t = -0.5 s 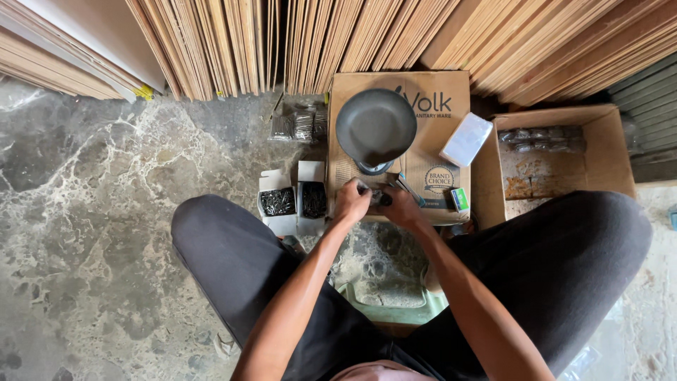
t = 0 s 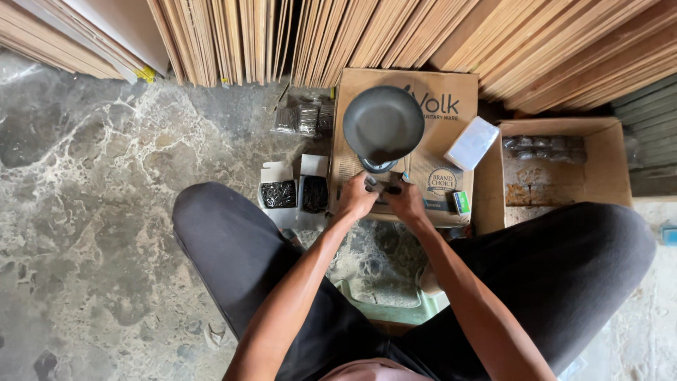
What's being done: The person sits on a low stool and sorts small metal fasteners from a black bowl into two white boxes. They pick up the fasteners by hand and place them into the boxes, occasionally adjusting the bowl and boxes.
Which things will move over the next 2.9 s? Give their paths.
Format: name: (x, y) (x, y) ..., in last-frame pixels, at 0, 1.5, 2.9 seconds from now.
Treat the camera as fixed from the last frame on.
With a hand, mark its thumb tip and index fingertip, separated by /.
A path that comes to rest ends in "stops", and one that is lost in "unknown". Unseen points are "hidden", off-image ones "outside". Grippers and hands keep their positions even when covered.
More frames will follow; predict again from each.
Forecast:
left hand: (375, 193)/(376, 184) (388, 192)/(383, 191) (388, 199)/(391, 186)
right hand: (382, 190)/(386, 190) (394, 194)/(397, 187) (397, 195)/(400, 182)

